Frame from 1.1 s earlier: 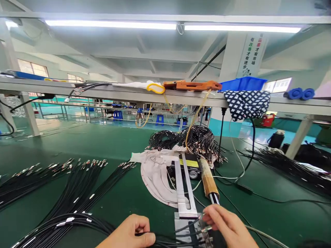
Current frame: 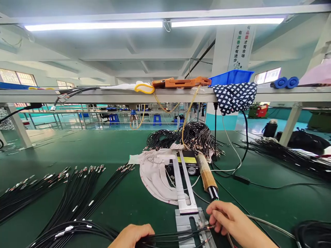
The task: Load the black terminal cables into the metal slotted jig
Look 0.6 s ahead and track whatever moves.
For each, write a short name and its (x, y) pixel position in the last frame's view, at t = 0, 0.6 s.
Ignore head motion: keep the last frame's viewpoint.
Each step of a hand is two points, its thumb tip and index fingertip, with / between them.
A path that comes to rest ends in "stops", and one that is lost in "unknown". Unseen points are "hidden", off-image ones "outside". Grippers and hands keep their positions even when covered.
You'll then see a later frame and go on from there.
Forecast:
right hand: (210, 213)/(207, 217) (203, 218)/(203, 222)

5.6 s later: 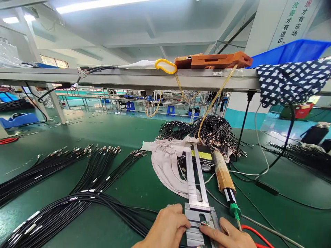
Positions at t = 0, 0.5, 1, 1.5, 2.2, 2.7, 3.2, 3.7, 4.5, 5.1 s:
bunch of black terminal cables: (110, 201) (113, 205) (118, 204) (120, 206) (120, 206) (117, 205) (113, 204) (116, 205) (120, 206) (117, 205)
left hand: (180, 228)/(191, 232) (184, 235)/(189, 234) (179, 227)/(185, 231) (184, 227)/(186, 232) (187, 225)/(192, 231) (188, 230)/(190, 238) (185, 239)/(191, 237) outside (183, 232)/(187, 239) (184, 235)/(188, 242)

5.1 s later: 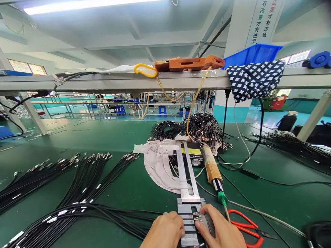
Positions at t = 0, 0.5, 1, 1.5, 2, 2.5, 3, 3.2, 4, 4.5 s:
left hand: (178, 230)/(182, 236) (180, 232)/(184, 229) outside/(180, 244) outside outside/(181, 244) (176, 233)/(184, 241) (180, 236)/(187, 240) (182, 236)/(188, 242) (183, 238)/(191, 246) outside
right hand: (200, 221)/(199, 216) (199, 223)/(201, 216) (198, 217)/(201, 214) (202, 211)/(201, 215) (203, 212)/(201, 214) (203, 212)/(201, 214) (205, 212)/(201, 215) (206, 216)/(201, 214) (204, 228)/(200, 213) (201, 231)/(199, 208)

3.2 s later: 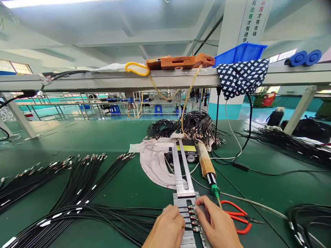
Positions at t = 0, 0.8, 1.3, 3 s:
left hand: (178, 228)/(184, 233) (179, 230)/(186, 237) (178, 242)/(180, 240) unknown
right hand: (201, 208)/(196, 207) (198, 219)/(195, 206) (196, 223)/(194, 202) (198, 216)/(194, 199)

